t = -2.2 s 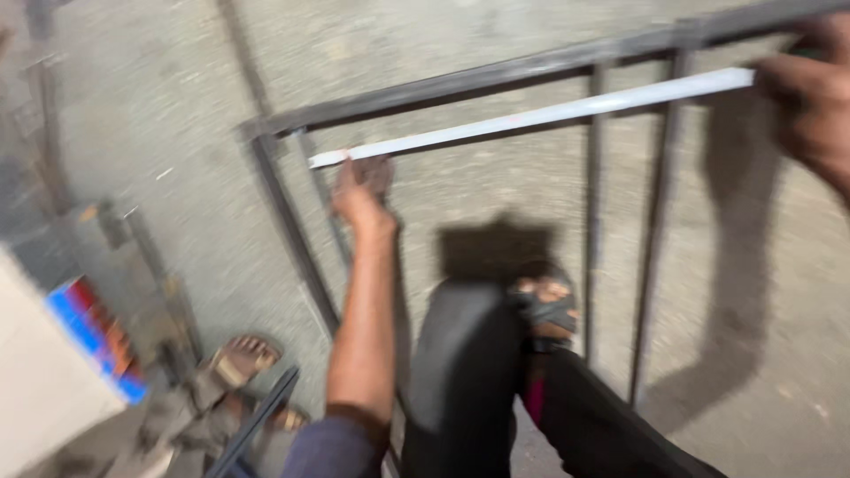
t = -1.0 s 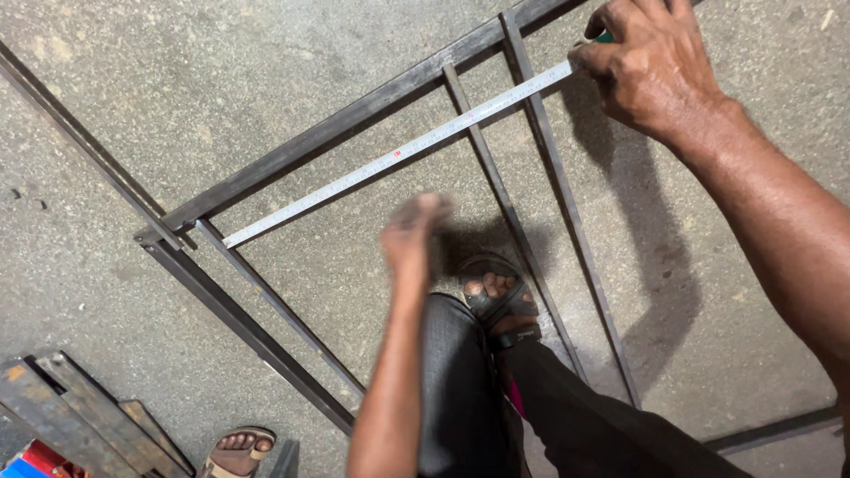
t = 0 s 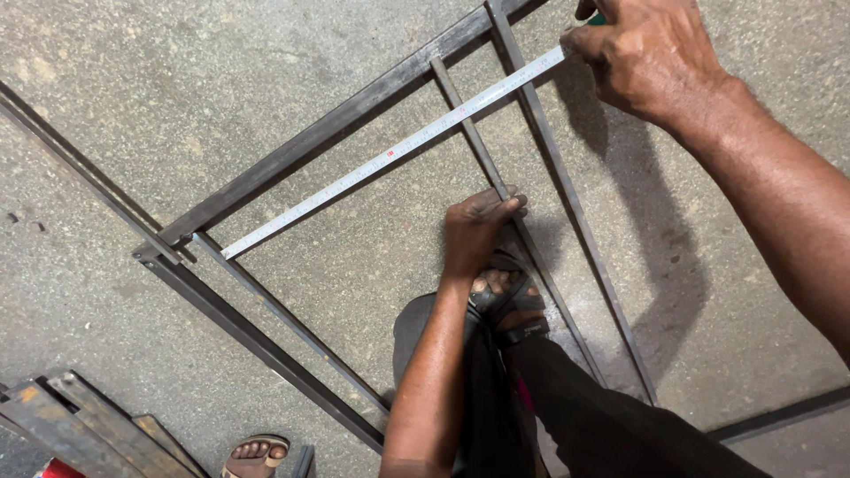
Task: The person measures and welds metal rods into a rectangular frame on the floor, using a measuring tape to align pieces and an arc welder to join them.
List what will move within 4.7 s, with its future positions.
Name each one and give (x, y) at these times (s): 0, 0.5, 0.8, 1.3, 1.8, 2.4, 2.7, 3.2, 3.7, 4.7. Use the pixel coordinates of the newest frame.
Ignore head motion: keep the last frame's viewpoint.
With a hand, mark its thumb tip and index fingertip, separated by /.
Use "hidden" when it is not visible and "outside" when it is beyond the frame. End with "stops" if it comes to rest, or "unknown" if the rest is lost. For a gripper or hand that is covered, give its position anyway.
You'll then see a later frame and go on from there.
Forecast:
green tape measure with steel blade: (591, 29) (592, 28) (591, 27) (610, 13) (523, 158) (364, 171) (354, 160) (356, 161) (357, 150) (349, 163)
dark square steel rod: (576, 212) (576, 212) (576, 212) (576, 212) (576, 212) (576, 212) (576, 212) (576, 212) (603, 236) (590, 231)
left hand: (515, 201)/(514, 192) (516, 204)/(517, 196) (517, 204)/(518, 198) (509, 206)/(505, 200) (576, 201)/(489, 112) (376, 167)/(367, 160) (370, 155)/(352, 150) (377, 149)/(359, 146) (378, 141)/(360, 141) (371, 152)/(355, 147)
right hand: (592, 45)/(579, 52) (592, 45)/(580, 53) (596, 52)/(576, 49) (596, 42)/(581, 43) (503, 157)/(502, 138) (611, 2)/(599, 18) outside outside/(594, 5) (525, 114)/(531, 98) (557, 71)/(550, 62)

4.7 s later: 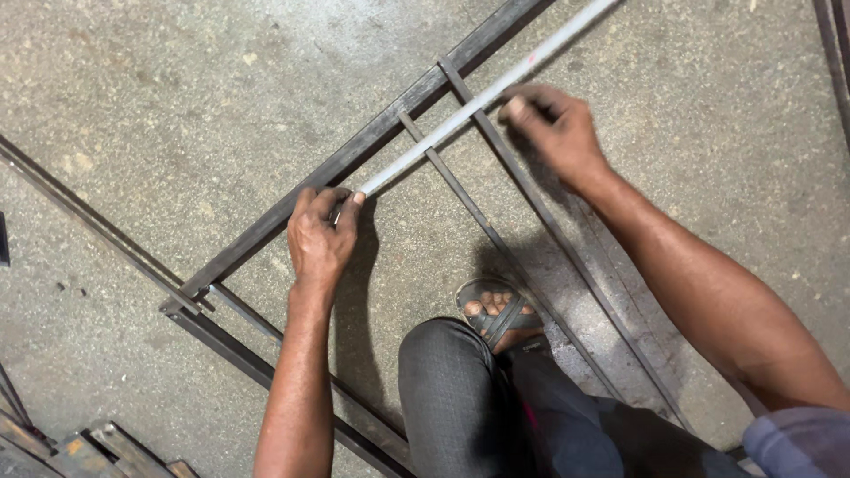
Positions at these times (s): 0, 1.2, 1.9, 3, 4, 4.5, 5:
green tape measure with steel blade: (340, 210) (317, 226) (316, 225) (412, 278) (546, 238) hidden hidden
dark square steel rod: (564, 248) (556, 240) (547, 234) (504, 256) stops
left hand: (358, 198)/(344, 195) (337, 214)/(325, 213) (336, 213)/(323, 211) (390, 253)/(387, 242) (280, 431)/(301, 410) (452, 472)/(440, 465) outside
right hand: (510, 111)/(505, 103) (482, 103)/(485, 98) (479, 100)/(483, 99) (428, 286)/(399, 254) (544, 263)/(517, 242) unknown

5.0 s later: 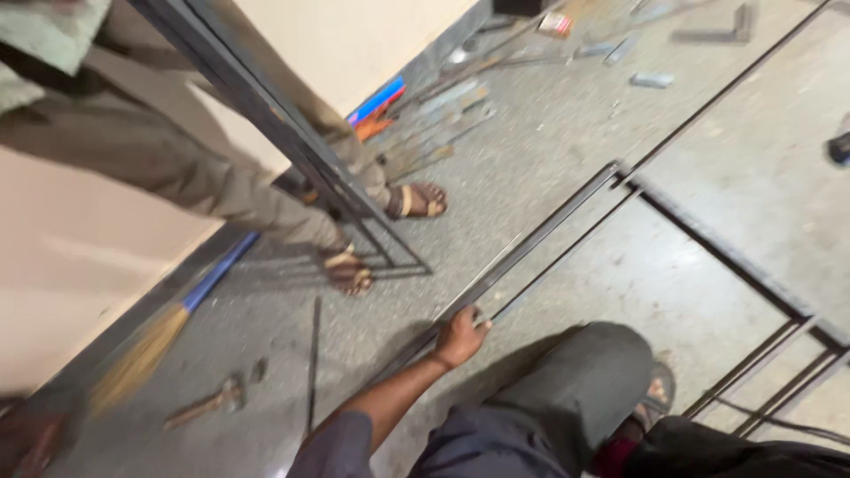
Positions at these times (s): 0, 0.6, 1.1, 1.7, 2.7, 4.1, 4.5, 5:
green tape measure with steel blade: hidden outside outside outside outside (705, 377) (654, 351) (640, 336)
dark square steel rod: (790, 396) (790, 396) (790, 396) (790, 396) (790, 396) (790, 396) (790, 396) outside
left hand: (491, 324)/(480, 312) (518, 352)/(509, 335) (510, 360)/(503, 344) (502, 359)/(494, 345) (502, 352)/(496, 338) (693, 374)/(673, 368) (668, 348)/(659, 345) (645, 346)/(651, 331)
right hand: (822, 368)/outside outside outside outside outside (728, 403)/(754, 390) (700, 395)/(732, 385) outside

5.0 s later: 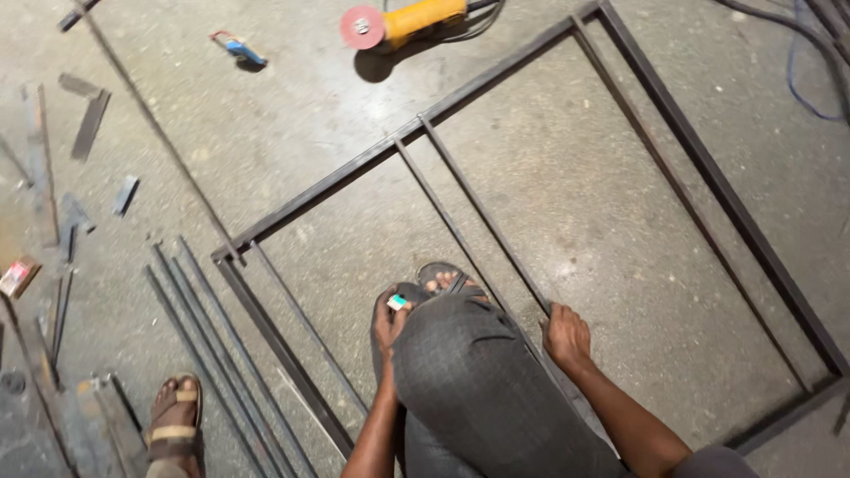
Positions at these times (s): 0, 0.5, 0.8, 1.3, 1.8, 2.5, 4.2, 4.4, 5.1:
green tape measure with steel blade: (397, 304) (406, 304) (401, 312) (399, 320) (399, 324) (402, 308) (406, 293) (403, 299) (399, 297)
dark square steel rod: (538, 295) (547, 303) (583, 271) (638, 218) (640, 202) (541, 201) outside outside hidden
rusty square steel rod: (691, 212) (691, 212) (691, 212) (691, 212) (685, 183) (534, 198) outside outside hidden
right hand: (543, 320)/(554, 305) (557, 326)/(562, 317) (603, 296)/(601, 288) (656, 251)/(657, 240) (631, 205)/(685, 184) (539, 217)/(552, 228) outside outside (317, 324)/(302, 281)

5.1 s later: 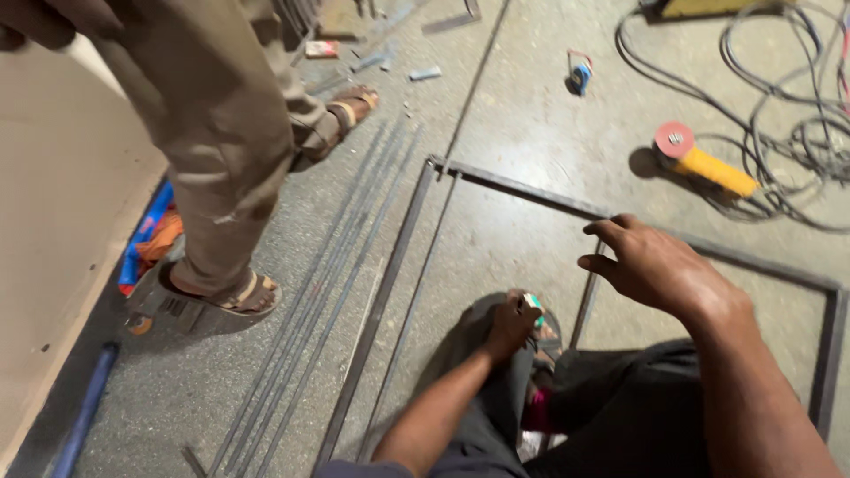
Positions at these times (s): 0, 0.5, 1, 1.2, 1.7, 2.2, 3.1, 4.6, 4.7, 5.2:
green tape measure with steel blade: (531, 308) (534, 300) (538, 300) (539, 300) (543, 300) (548, 292) (682, 287) (661, 292) (658, 298) outside
left hand: (539, 311)/(528, 300) (544, 312)/(529, 301) (536, 308)/(526, 300) (536, 306)/(527, 306) (541, 301)/(541, 292) (546, 274)/(555, 271) (457, 215)/(457, 221) (442, 192)/(443, 196) (435, 177)/(436, 182) outside/(409, 12)
right hand: (584, 265)/(591, 234) (518, 357)/(518, 317) (531, 335)/(526, 301) (527, 338)/(521, 302) (541, 306)/(537, 264) (563, 283)/(540, 243) unknown

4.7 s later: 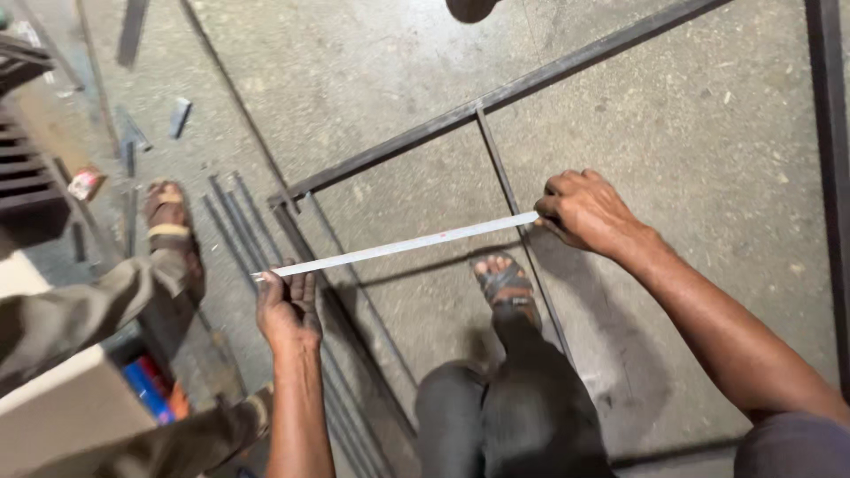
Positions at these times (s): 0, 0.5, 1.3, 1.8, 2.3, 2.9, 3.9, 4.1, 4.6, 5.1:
green tape measure with steel blade: (554, 212) outside hidden hidden hidden hidden hidden hidden hidden hidden
left hand: (265, 274)/(275, 267) outside unknown
right hand: (545, 222)/(545, 210) outside unknown

